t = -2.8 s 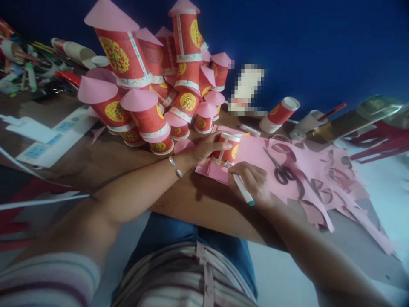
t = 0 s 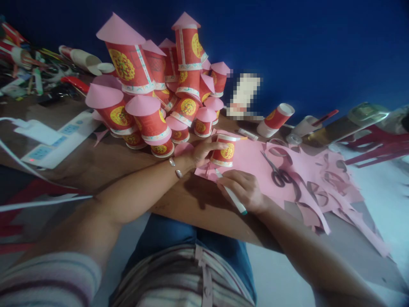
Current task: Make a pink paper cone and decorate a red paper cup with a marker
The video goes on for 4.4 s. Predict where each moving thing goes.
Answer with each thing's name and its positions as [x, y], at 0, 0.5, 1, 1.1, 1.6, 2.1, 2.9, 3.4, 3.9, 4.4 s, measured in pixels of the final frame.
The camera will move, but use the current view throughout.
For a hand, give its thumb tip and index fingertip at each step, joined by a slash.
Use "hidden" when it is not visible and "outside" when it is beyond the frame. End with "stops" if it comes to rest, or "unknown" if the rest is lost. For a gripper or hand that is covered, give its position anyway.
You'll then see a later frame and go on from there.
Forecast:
white marker with green end: [233, 195] [230, 191] [233, 188] [235, 182] [235, 189] [247, 169] [241, 168] stops
left hand: [229, 147]/[230, 141] [228, 145]/[229, 139] [229, 145]/[231, 140] [230, 146]/[232, 141] [229, 146]/[230, 140] [225, 142]/[228, 138] [220, 138]/[230, 137] [224, 141]/[230, 137] [229, 143]/[229, 140] [227, 135]/[230, 138]
right hand: [221, 185]/[217, 183] [222, 181]/[218, 180] [226, 180]/[220, 179] [226, 175]/[223, 172] [220, 183]/[220, 180] [235, 165]/[236, 160] [230, 163]/[232, 162] [235, 161]/[234, 161] stops

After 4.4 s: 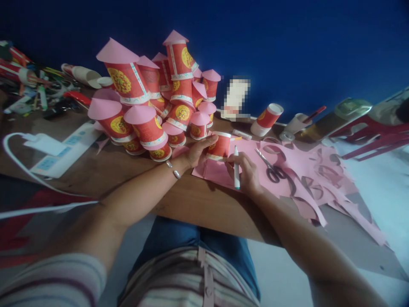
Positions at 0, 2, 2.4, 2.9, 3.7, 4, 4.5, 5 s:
white marker with green end: [236, 168] [234, 168] [235, 167] [236, 166] [249, 158] [252, 160] [244, 175] [243, 179]
right hand: [228, 163]/[225, 162] [227, 162]/[224, 162] [227, 162]/[225, 161] [229, 162]/[227, 160] [240, 150]/[238, 144] [243, 149]/[236, 146] [228, 167]/[229, 168] [226, 169]/[229, 171]

